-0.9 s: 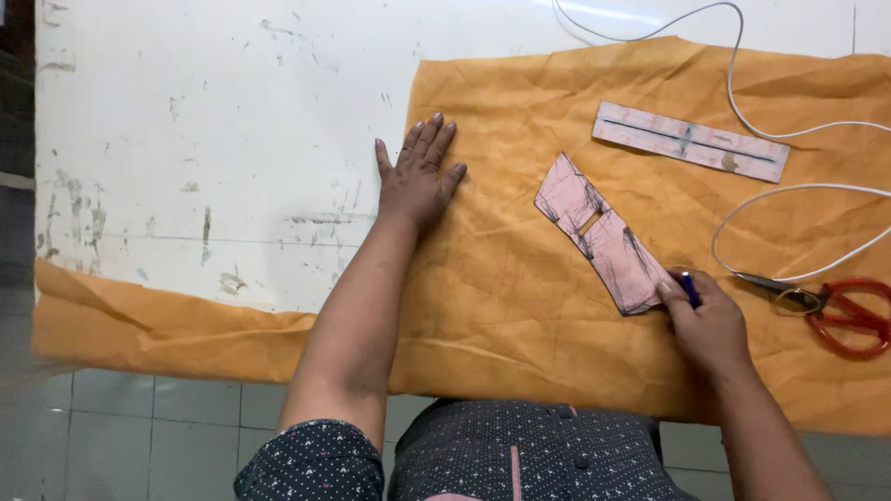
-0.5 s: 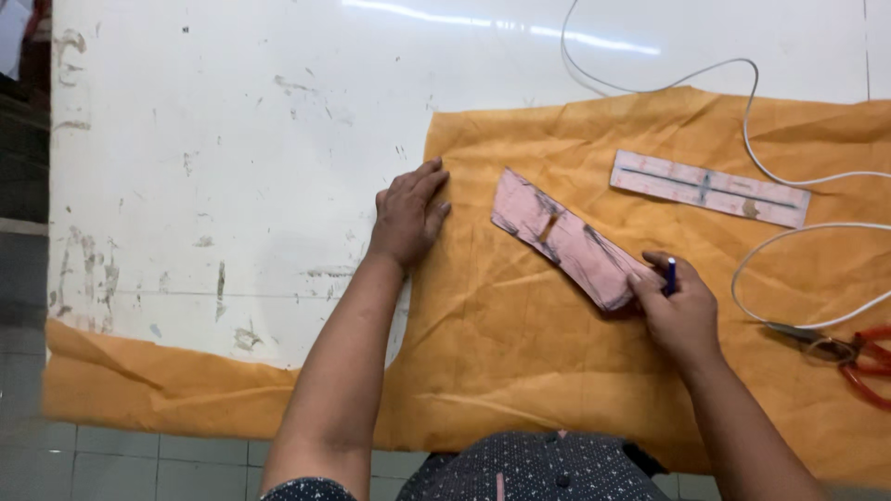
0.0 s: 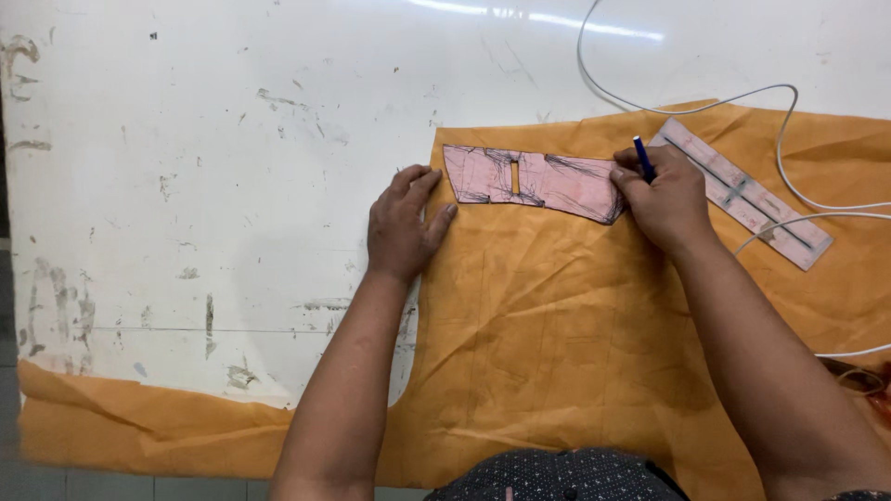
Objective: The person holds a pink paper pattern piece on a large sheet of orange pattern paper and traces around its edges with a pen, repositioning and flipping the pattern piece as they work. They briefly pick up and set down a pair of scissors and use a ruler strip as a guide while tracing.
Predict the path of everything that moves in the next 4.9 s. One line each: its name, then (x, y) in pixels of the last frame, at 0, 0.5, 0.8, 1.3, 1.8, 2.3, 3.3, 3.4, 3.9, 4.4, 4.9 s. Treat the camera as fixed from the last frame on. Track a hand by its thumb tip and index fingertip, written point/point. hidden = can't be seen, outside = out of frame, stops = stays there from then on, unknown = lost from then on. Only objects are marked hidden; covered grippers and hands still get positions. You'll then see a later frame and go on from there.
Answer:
pink pattern piece with slot: (537, 181) (539, 179) (544, 161) (539, 144) (539, 173) (535, 169) (514, 172) (513, 172) (614, 141) (550, 171) (546, 173)
blue pen: (645, 159) (652, 153) (656, 132) (702, 128) (669, 159) (629, 196) (585, 205) (586, 207) (590, 279) (460, 232) (638, 193)
left hand: (452, 206)/(437, 172) (446, 179)/(440, 168) (447, 164)/(439, 133) (431, 161)/(420, 118) (434, 168)/(437, 155) (435, 171)/(440, 153) (425, 155)/(429, 147) (425, 156)/(431, 150) (432, 154)/(438, 147) (431, 157)/(434, 145) (448, 220)/(435, 170)
right hand: (616, 170)/(624, 157) (618, 169)/(632, 151) (619, 153)/(645, 131) (646, 148)/(651, 146) (626, 180)/(634, 163) (601, 208)/(640, 177) (581, 211)/(615, 169) (581, 211)/(616, 172) (598, 211)/(619, 196) (474, 239)/(473, 200) (604, 205)/(651, 169)

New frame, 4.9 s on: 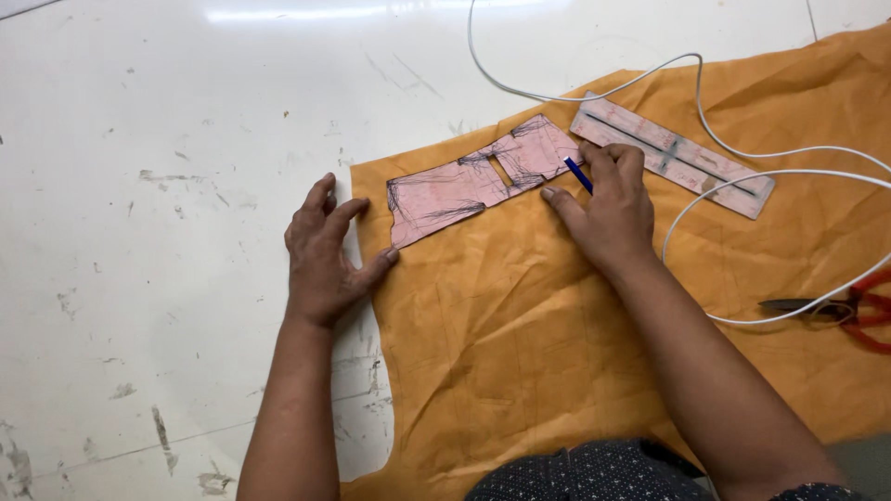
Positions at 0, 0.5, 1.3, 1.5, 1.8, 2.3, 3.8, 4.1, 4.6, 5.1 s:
pink pattern piece with slot: (480, 180) (479, 173) (464, 174) (466, 174) (477, 168) (469, 217) (463, 175) stops
blue pen: (579, 175) (598, 169) (595, 158) (604, 155) (636, 156) (404, 347) (590, 171) stops
pink ruler strip: (671, 154) (691, 135) stops
left hand: (391, 256)/(363, 207) (382, 234)/(368, 207) (368, 234)/(365, 219) (368, 235)/(366, 220) (367, 240)/(367, 219) (366, 238)/(361, 214) (363, 236)/(359, 213) (363, 230)/(358, 213) stops
right hand: (548, 196)/(586, 148) (569, 183)/(596, 157) (570, 172)/(574, 159) (575, 171)/(575, 157) (579, 161)/(598, 143) (406, 308)/(394, 298) (557, 182)/(575, 164) stops

